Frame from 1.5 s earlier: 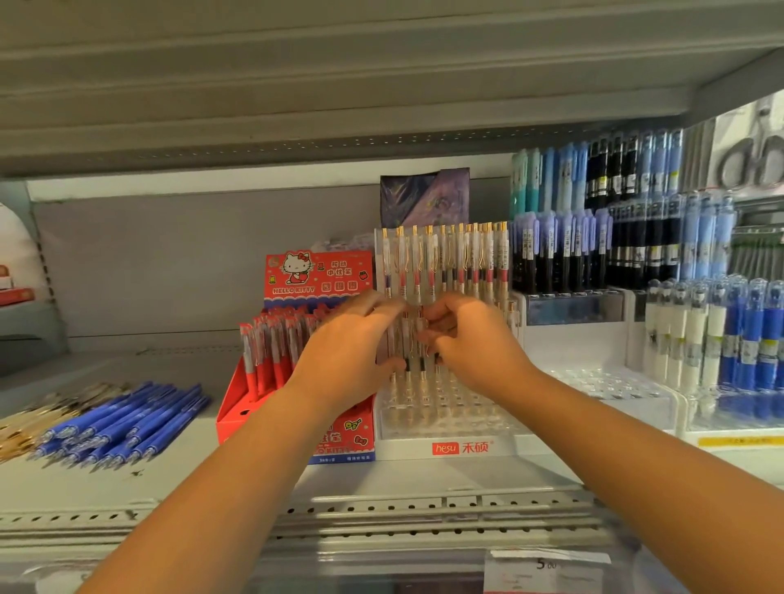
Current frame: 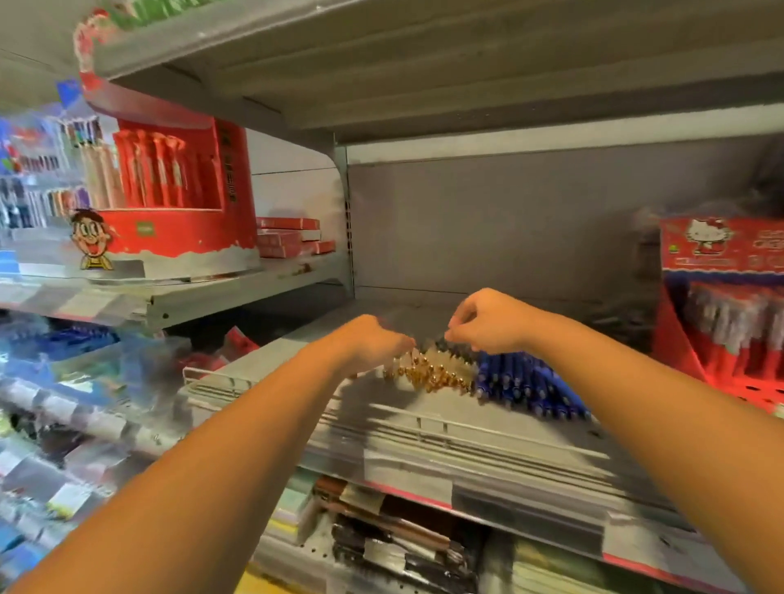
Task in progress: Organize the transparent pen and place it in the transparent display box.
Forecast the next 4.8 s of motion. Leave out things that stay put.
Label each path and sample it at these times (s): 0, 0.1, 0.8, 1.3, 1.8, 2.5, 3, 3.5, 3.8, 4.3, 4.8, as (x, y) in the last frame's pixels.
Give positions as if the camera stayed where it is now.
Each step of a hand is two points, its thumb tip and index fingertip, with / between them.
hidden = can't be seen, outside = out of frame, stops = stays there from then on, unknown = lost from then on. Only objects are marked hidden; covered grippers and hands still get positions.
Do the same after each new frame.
bunch of transparent gold-tipped pens: (410, 367) (410, 367) (398, 363) (389, 359) (397, 363) (391, 365) (385, 363) (401, 314) (416, 284) (724, 356) hidden
transparent gold-tipped pen: hidden hidden hidden hidden hidden hidden (456, 339) (446, 295) (493, 271) outside hidden
left hand: (416, 341)/(389, 340) (425, 337)/(389, 340) (430, 354)/(406, 352) (416, 348)/(403, 360) (427, 358)/(405, 363) (409, 361)/(399, 370) (402, 355)/(399, 352) (411, 315)/(411, 304) (448, 288)/(453, 265) outside unknown
right hand: (442, 333)/(450, 339) (440, 336)/(448, 340) (428, 357)/(432, 351) (430, 355)/(430, 352) (435, 354)/(435, 353) (445, 342)/(448, 345) (455, 334)/(449, 333) (452, 302)/(452, 285) (504, 274)/(495, 256) outside unknown

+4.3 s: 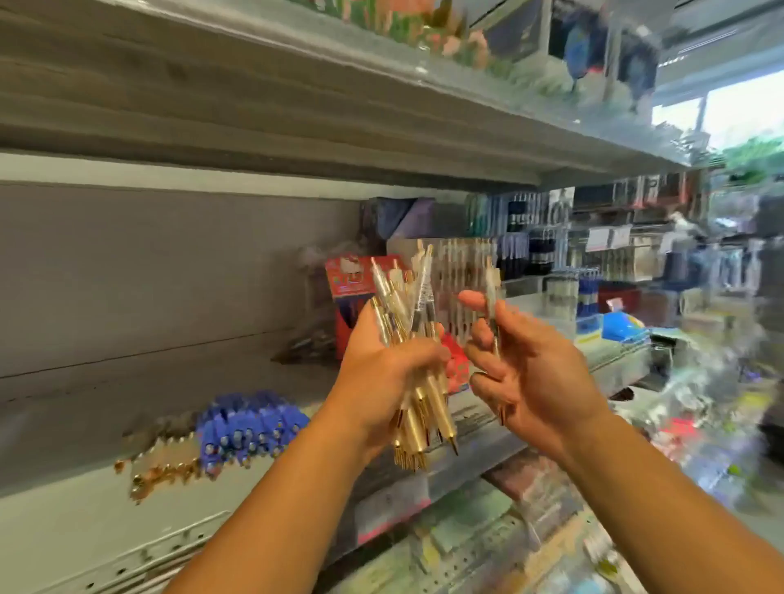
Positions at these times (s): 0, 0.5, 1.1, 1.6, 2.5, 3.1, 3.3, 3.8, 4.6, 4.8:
bunch of transparent gold-tipped pens: (410, 361) (612, 359) (499, 304) (500, 321) (495, 329) (489, 331) (495, 330) stops
transparent gold-tipped pen: (495, 337) (697, 333) (546, 292) (510, 296) (518, 315) hidden hidden hidden hidden hidden
transparent gold-tipped pen: hidden hidden hidden hidden hidden (537, 296) (538, 290) (528, 298) (517, 317) (524, 316)
left hand: (451, 359)/(448, 306) (652, 354)/(607, 313) (520, 301)/(497, 273) (511, 319)/(492, 288) (505, 329)/(492, 293) (499, 327)/(489, 295) (501, 328)/(496, 297) (501, 330)/(497, 301) (508, 326)/(498, 296) (508, 323)/(497, 293)
right hand: (489, 306)/(455, 298) (660, 304)/(647, 298) (532, 280)/(525, 278) (488, 284)/(494, 263) (497, 294)/(493, 285) (506, 296)/(502, 287) (505, 288)/(513, 270) (491, 302)/(506, 263) (485, 314)/(485, 294) (497, 298)/(493, 285)

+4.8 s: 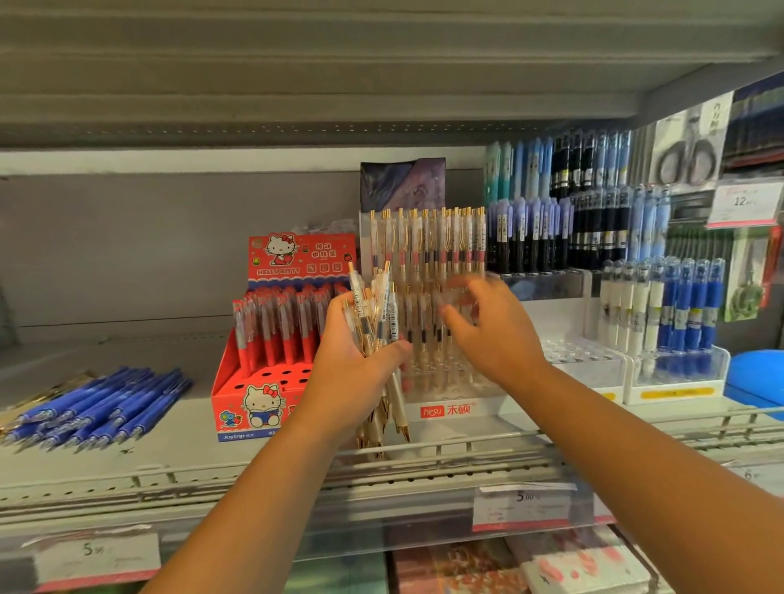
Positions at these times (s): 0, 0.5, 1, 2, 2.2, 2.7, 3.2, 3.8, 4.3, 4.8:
bunch of transparent gold-tipped pens: (377, 349) (385, 350) (396, 354) (389, 342) (389, 342) (397, 347) (388, 344) stops
transparent gold-tipped pen: hidden (405, 344) (421, 342) (455, 323) (453, 330) hidden hidden hidden hidden hidden
transparent gold-tipped pen: hidden hidden hidden hidden hidden hidden (420, 346) (479, 283) (471, 318) (474, 329)
left hand: (409, 341)/(385, 291) (415, 343)/(398, 294) (420, 338)/(411, 293) (411, 335)/(395, 291) (411, 336)/(398, 293) (416, 342)/(405, 295) (418, 339)/(399, 296) (411, 337)/(395, 292) (412, 338)/(401, 297) (413, 339)/(405, 299)
right hand: (441, 301)/(448, 280) (404, 318)/(404, 299) (416, 323)/(417, 299) (447, 297)/(456, 281) (444, 304)/(453, 290) (431, 314)/(426, 302) (424, 332)/(422, 319) (489, 262)/(491, 231) (480, 298)/(476, 271) (476, 308)/(470, 284)

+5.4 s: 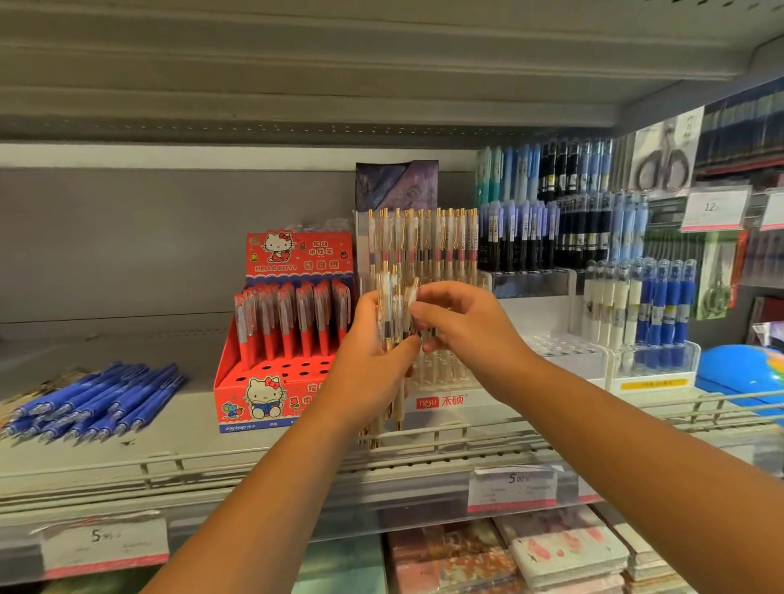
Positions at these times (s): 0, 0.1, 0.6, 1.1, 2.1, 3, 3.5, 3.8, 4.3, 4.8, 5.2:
bunch of transparent gold-tipped pens: (390, 343) (392, 344) (390, 343) (381, 335) (386, 332) (376, 334) (372, 333) stops
transparent gold-tipped pen: (408, 328) (409, 329) (425, 331) (490, 287) (475, 324) hidden hidden hidden hidden hidden hidden
transparent gold-tipped pen: hidden hidden hidden hidden hidden (399, 335) (412, 328) (461, 296) (500, 294) (483, 316) (485, 323)
left hand: (422, 332)/(415, 291) (424, 331)/(418, 292) (416, 323)/(415, 288) (402, 321)/(403, 287) (409, 321)/(404, 287) (404, 317)/(399, 280) (400, 324)/(395, 288) (393, 322)/(395, 279) (393, 333)/(393, 294) (391, 320)/(395, 296) (392, 317)/(398, 300)
right hand: (412, 307)/(408, 296) (413, 310)/(410, 292) (437, 301)/(436, 294) (503, 252)/(512, 241) (467, 301)/(472, 287) (408, 315)/(399, 300) (415, 301)/(413, 295) (470, 257)/(476, 235) (510, 263)/(517, 248) (479, 293)/(489, 279) (481, 300)/(490, 279)

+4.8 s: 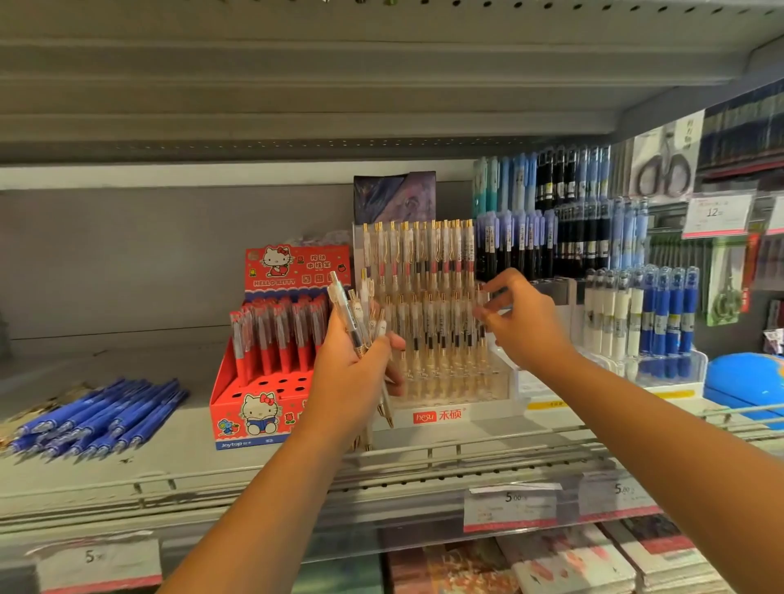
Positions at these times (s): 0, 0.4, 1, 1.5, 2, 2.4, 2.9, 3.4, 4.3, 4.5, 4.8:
bunch of transparent gold-tipped pens: (361, 343) (362, 344) (348, 338) (322, 333) (303, 347) (304, 346) (309, 349) (318, 349) (321, 340) (320, 335) (317, 333)
transparent gold-tipped pen: hidden hidden (368, 350) (377, 326) (382, 324) (375, 338) (374, 346) hidden hidden hidden hidden
transparent gold-tipped pen: hidden hidden hidden hidden hidden hidden hidden (341, 352) (397, 316) (393, 321) (390, 336)
left hand: (384, 336)/(387, 311) (385, 332)/(390, 316) (373, 321)/(378, 311) (354, 318)/(351, 298) (328, 320)/(331, 315) (329, 316)/(334, 306) (334, 320)/(334, 305) (347, 318)/(357, 309) (341, 320)/(353, 330) (338, 319)/(345, 319) (336, 317)/(334, 311)
right hand: (475, 305)/(485, 291) (478, 312)/(487, 290) (375, 326)/(371, 308) (401, 275)/(403, 276) (377, 279)/(392, 267) (360, 311)/(376, 303) (368, 315)/(378, 306) (344, 325)/(339, 310) (411, 271)/(402, 255) (404, 282)/(395, 268) (397, 298)/(388, 284)

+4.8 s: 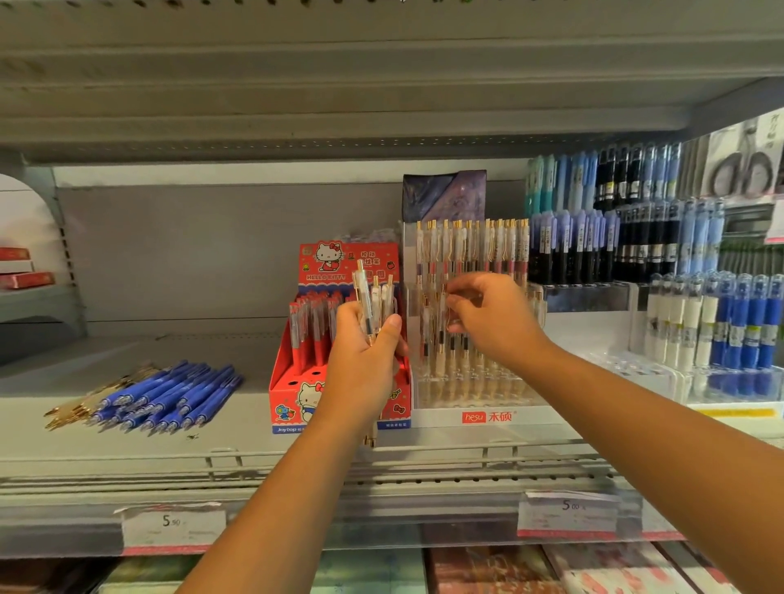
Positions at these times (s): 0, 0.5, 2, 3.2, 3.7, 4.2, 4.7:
transparent gold-tipped pen: hidden hidden (470, 303) (456, 344) hidden hidden hidden
transparent gold-tipped pen: hidden hidden hidden hidden hidden (448, 338) (485, 315)
left hand: (392, 312)/(390, 305) (400, 312)/(401, 304) (399, 319)/(405, 319) (401, 312)/(407, 312) (409, 317)/(415, 306) (393, 313)/(402, 313) (399, 312)/(410, 325)
right hand: (450, 296)/(441, 282) (446, 309)/(442, 297) (487, 268)/(485, 245) (459, 312)/(457, 300) (425, 331)/(407, 300) (459, 295)/(460, 285) (493, 274)/(502, 261)

